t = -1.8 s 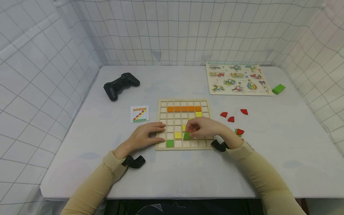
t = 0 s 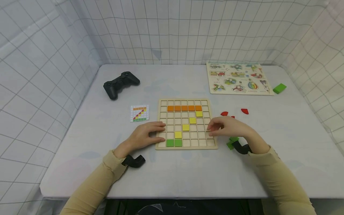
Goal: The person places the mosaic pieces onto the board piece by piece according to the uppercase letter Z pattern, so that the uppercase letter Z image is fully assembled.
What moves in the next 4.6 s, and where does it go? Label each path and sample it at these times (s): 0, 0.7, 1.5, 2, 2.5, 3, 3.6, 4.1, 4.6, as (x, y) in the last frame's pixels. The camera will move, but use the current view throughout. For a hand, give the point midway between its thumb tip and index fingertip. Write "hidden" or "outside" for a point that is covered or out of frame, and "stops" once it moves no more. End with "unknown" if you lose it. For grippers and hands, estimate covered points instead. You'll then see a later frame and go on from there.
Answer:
green square tile: (234, 139) (234, 139) (234, 139) (234, 138) (233, 135) (232, 130) (209, 129) (191, 134) (187, 140)
red quarter-circle tile: (240, 132) (240, 132) (240, 132) (240, 132) (238, 130) hidden hidden (235, 125) (235, 125)
right hand: (203, 133) (226, 129) (229, 137) (227, 138) (227, 136) (225, 132) (206, 129) (187, 134) (182, 138)

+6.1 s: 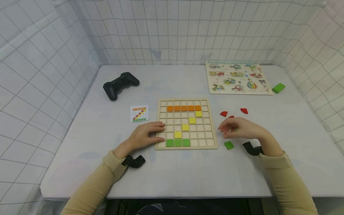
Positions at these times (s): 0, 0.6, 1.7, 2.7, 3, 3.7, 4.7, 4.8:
green square tile: (229, 145) (229, 145) (228, 145) (227, 142) (228, 140) (216, 135) (195, 140) (194, 141)
right hand: (216, 134) (222, 139) (221, 143) (221, 142) (221, 141) (211, 134) (191, 139) (191, 140)

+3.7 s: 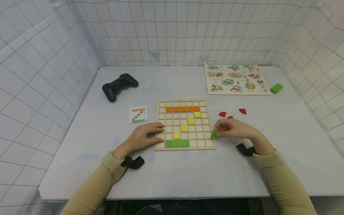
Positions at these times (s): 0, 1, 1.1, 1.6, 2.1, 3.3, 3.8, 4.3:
green square tile: (214, 135) (194, 140) stops
right hand: (210, 134) (190, 140) (190, 140) (190, 141) (203, 130) (229, 127) stops

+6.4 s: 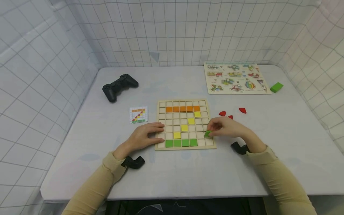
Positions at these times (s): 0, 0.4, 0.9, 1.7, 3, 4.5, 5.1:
green square tile: (207, 133) (202, 137) (202, 142) stops
red quarter-circle tile: (223, 113) (223, 113) (223, 113) (223, 113) (223, 113) (223, 113) (208, 108)
right hand: (204, 134) (197, 137) (197, 140) (200, 134) (219, 109) (217, 113) (204, 106)

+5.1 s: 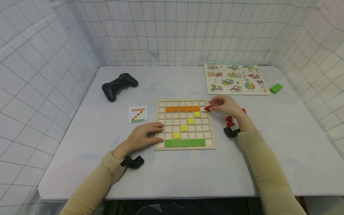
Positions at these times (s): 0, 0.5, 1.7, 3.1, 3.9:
red quarter-circle tile: (207, 109) (193, 112) (190, 115) stops
right hand: (204, 106) (189, 108) (189, 108) (239, 98) (237, 104)

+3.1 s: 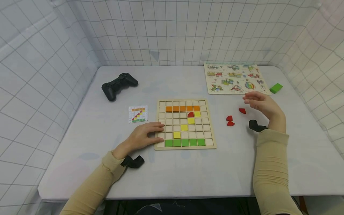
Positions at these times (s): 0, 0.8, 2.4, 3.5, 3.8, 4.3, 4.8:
red quarter-circle tile: (243, 110) (243, 110) (242, 111) (202, 106) (191, 112) (184, 119) (184, 122)
right hand: (240, 98) (238, 103) (234, 110) (198, 106) (186, 110) (180, 116) (179, 119)

